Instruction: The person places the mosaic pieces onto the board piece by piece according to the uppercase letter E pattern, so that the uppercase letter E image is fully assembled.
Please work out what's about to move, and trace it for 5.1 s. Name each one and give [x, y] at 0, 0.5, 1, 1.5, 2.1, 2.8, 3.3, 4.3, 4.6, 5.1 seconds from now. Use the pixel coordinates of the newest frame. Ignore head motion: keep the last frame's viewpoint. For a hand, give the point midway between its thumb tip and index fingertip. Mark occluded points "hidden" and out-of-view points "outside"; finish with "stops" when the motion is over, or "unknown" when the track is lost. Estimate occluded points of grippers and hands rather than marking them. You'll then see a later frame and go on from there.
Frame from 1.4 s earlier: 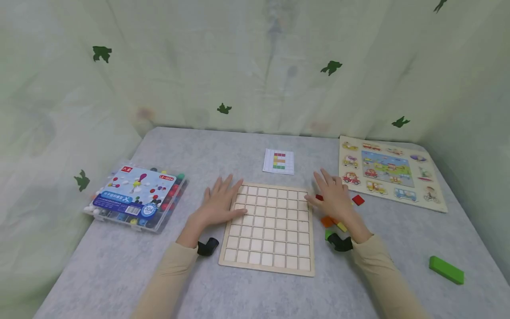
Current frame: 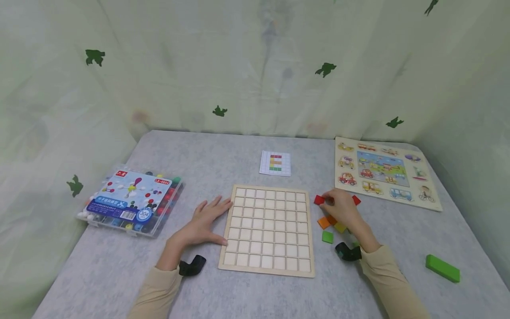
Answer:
red square tile: [319, 200] [296, 199] [268, 201] [263, 203] stops
red square tile: hidden [332, 199] [332, 199] [332, 199] [332, 199] [332, 199] [332, 199] [324, 195] [309, 197] [289, 201]
right hand: [313, 202] [289, 201] [262, 202] [257, 204] [264, 203] [309, 199] [326, 197] [316, 197] [301, 198] [280, 201]

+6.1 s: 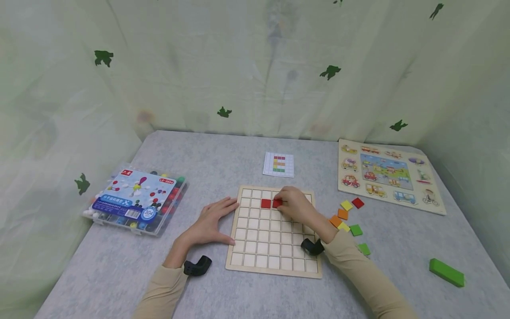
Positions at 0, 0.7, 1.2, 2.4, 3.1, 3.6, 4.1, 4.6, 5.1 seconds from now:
red square tile: [358, 203] [358, 203] [358, 203] [357, 203] [356, 201] [339, 198] [316, 199] [297, 203] [291, 204]
right hand: [268, 203] [269, 203] [300, 197] [351, 200] [348, 202] [332, 200] [310, 200] [289, 203] [283, 204]

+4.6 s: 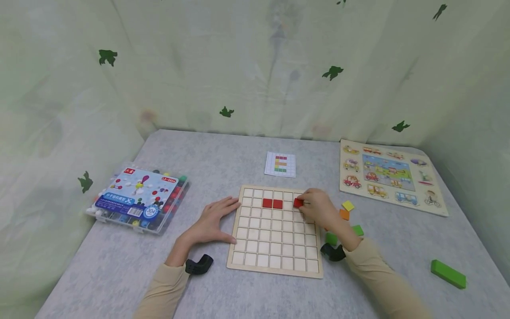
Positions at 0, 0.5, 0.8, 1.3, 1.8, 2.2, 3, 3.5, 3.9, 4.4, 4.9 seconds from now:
red square tile: [298, 203] [293, 204] [290, 205] stops
yellow square tile: [348, 206] [348, 206] [348, 206] [348, 206] [348, 206] [348, 205] [347, 205] [345, 204] [338, 201] [309, 203] [282, 208]
right hand: [291, 203] [285, 204] [282, 204] [281, 204] [303, 205] [323, 203] [342, 205] [337, 205] [329, 201] [300, 205] [273, 209]

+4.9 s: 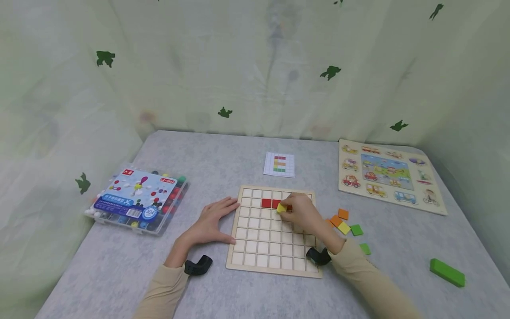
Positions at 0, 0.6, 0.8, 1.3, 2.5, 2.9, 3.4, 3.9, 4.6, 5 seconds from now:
yellow square tile: [281, 208] [272, 212] [270, 213] [265, 213] stops
orange square tile: [327, 225] [327, 225] [327, 225] [327, 225] hidden hidden hidden [327, 225] [305, 218] [281, 223]
right hand: [272, 209] [264, 213] [263, 213] [257, 212] [303, 214] [312, 216] [313, 220] [318, 224] [294, 219] [270, 223]

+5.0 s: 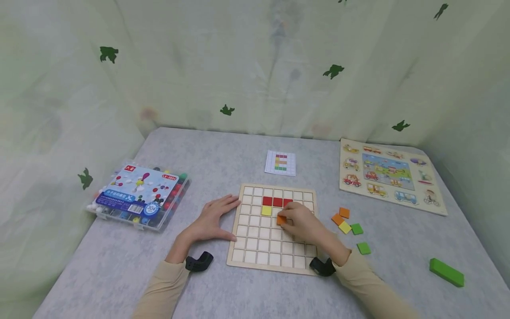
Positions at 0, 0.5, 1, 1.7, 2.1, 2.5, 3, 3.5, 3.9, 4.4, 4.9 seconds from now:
orange square tile: [281, 221] [268, 223] stops
orange square tile: [338, 219] [338, 219] [338, 219] [338, 219] [338, 219] [338, 219] [338, 219] [337, 219] [337, 219] [329, 214] [304, 217]
right hand: [271, 220] [259, 224] [256, 222] [264, 220] [285, 216] [310, 216] [328, 218] [330, 218] [329, 220] [322, 215] [296, 216]

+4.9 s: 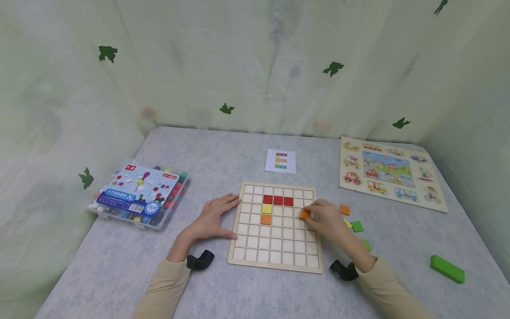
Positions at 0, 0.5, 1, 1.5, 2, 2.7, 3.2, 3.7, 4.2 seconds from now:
orange square tile: [304, 214] [284, 219] [280, 221] stops
orange square tile: [345, 210] [345, 210] [345, 210] [345, 210] [345, 210] [345, 210] [344, 209] [338, 209] [306, 215]
right hand: [296, 214] [276, 219] [272, 220] [271, 218] [302, 210] [333, 206] [337, 209] [330, 211] [298, 216]

